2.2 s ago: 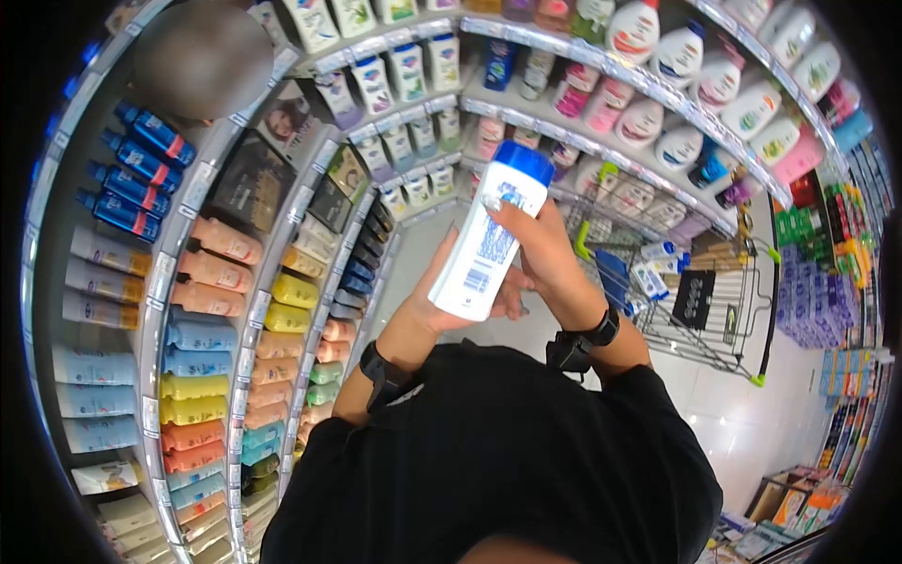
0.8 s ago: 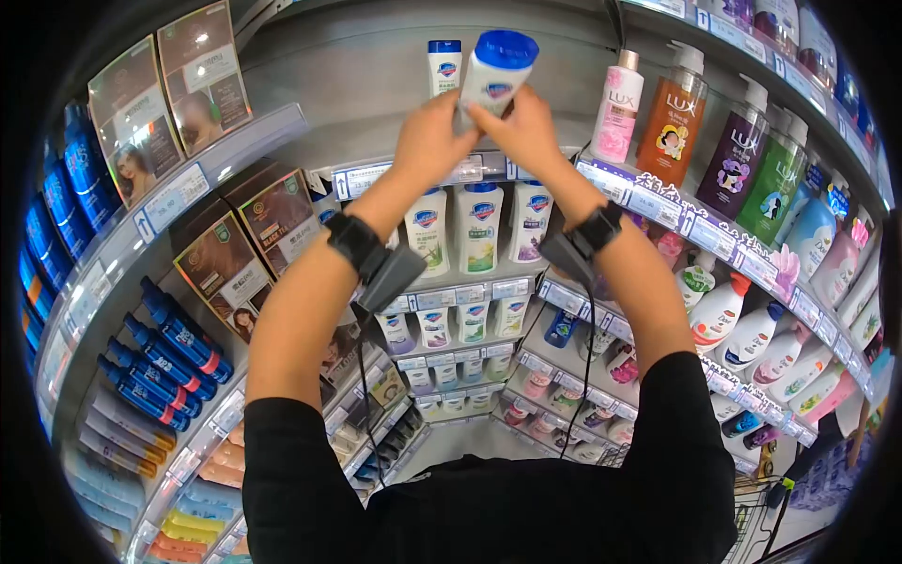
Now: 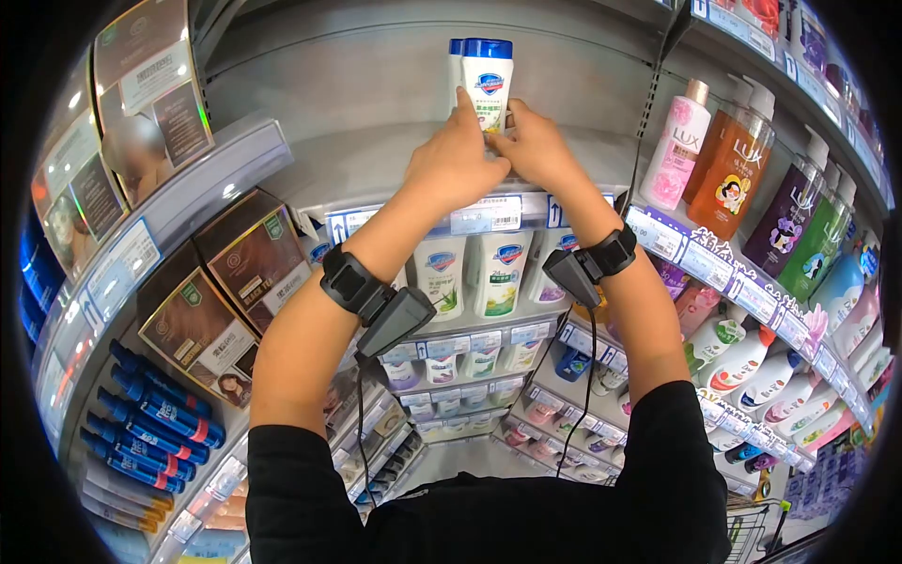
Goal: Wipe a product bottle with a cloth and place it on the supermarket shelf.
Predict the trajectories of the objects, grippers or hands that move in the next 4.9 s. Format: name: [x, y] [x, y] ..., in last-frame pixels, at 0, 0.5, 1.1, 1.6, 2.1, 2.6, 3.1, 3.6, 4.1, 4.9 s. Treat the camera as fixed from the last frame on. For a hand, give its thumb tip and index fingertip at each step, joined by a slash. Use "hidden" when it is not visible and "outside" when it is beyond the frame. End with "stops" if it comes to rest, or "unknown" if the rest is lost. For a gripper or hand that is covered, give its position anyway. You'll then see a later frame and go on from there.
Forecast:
white Safeguard bottle with blue cap: [488, 87] [483, 86] [474, 85] [470, 94] [467, 101] stops
left hand: [498, 161]/[454, 95] [499, 164]/[475, 104] [496, 159]/[472, 126] [476, 142]/[469, 107] [483, 519]/[484, 504] outside outside [676, 551]/[673, 555] [645, 553]/[637, 550] [667, 552]/[661, 557]
right hand: [484, 138]/[501, 120] [494, 141]/[506, 129] [489, 141]/[493, 134] [506, 132]/[509, 116] [552, 493]/[557, 480] outside outside [675, 554]/[671, 557] [651, 554]/[644, 557] [664, 555]/[656, 559]

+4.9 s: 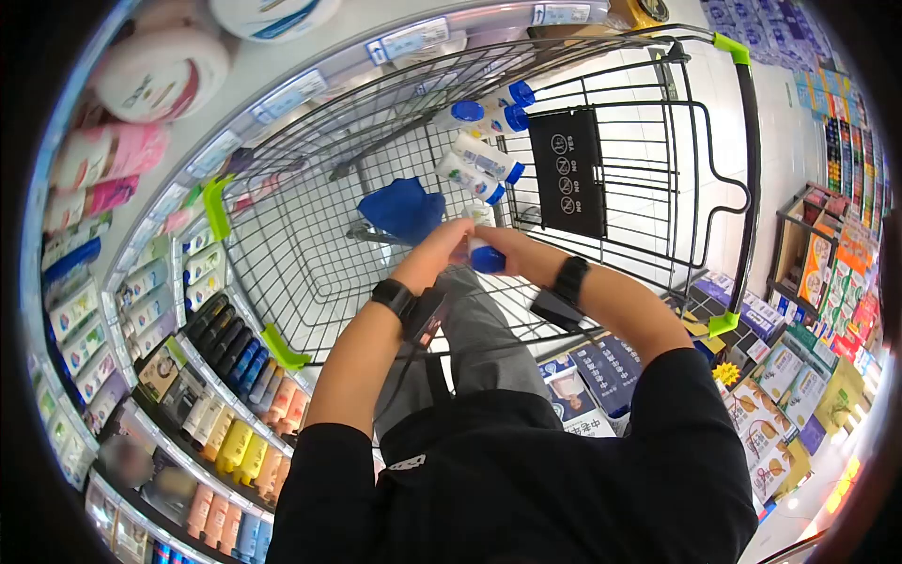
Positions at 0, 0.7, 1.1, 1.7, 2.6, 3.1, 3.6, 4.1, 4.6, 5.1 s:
white Safeguard bottle with blue cap: [483, 240] [278, 554] [228, 560] [101, 505] hidden hidden hidden hidden hidden hidden
left hand: [472, 222]/[476, 230] [273, 555]/[255, 539] outside/[235, 558] [133, 539]/[109, 506] unknown
right hand: [471, 231]/[470, 237] outside/[263, 556] outside/[214, 556] unknown

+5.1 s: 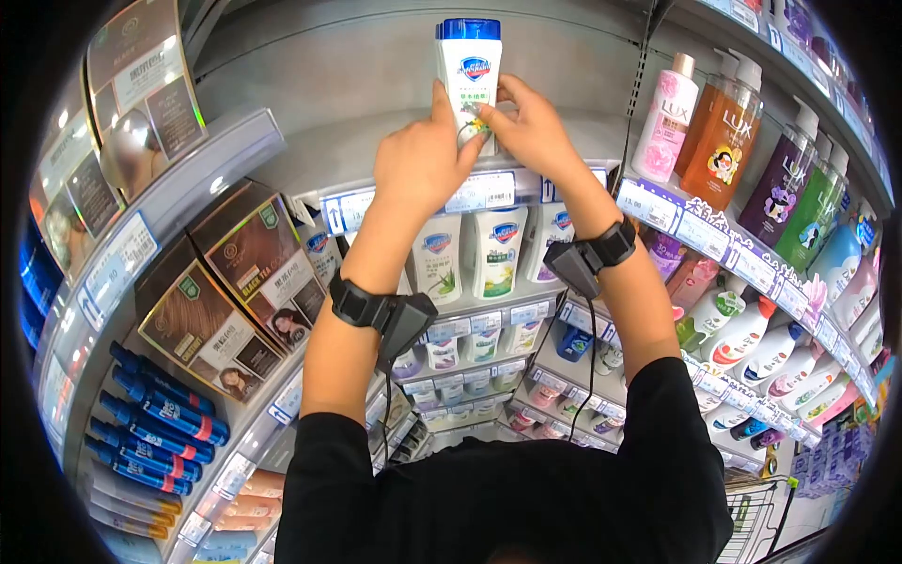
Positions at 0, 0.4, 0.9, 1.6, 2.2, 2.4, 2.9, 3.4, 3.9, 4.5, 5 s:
white Safeguard bottle with blue cap: [472, 82] [478, 85] [478, 87] [479, 89] [480, 100] [477, 109] [477, 109] [477, 109] hidden hidden hidden
left hand: [473, 145]/[433, 93] [477, 143]/[449, 85] [481, 153]/[443, 102] [484, 162]/[450, 80] [494, 158]/[451, 78] [478, 143]/[448, 77] [545, 428]/[557, 414] [565, 536]/[564, 529] outside [685, 495]/[683, 499] [679, 498]/[674, 502]
right hand: [476, 111]/[484, 92] [479, 112]/[486, 88] [481, 132]/[477, 96] [479, 116]/[486, 96] [494, 105]/[503, 76] [527, 106]/[548, 73] [540, 469]/[549, 455] [592, 549]/[606, 538] outside [707, 524]/[700, 525] [701, 490]/[696, 491]

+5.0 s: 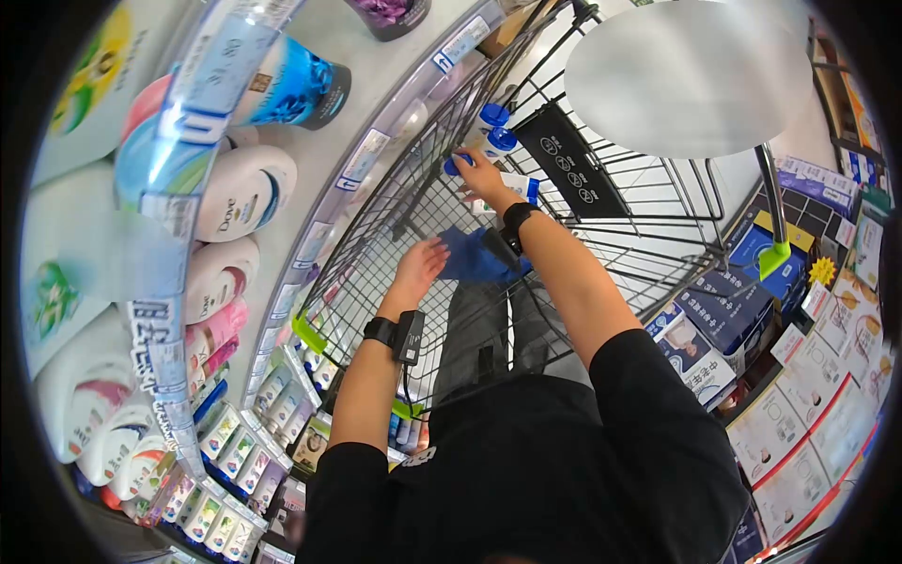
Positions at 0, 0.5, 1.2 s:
white Safeguard bottle with blue cap: [454, 171] [453, 206] [460, 394]
left hand: [431, 240]/[440, 239] [447, 218]/[459, 224] [477, 458]/[459, 403]
right hand: [455, 160]/[459, 156] [463, 213]/[465, 195] [438, 413]/[398, 372]

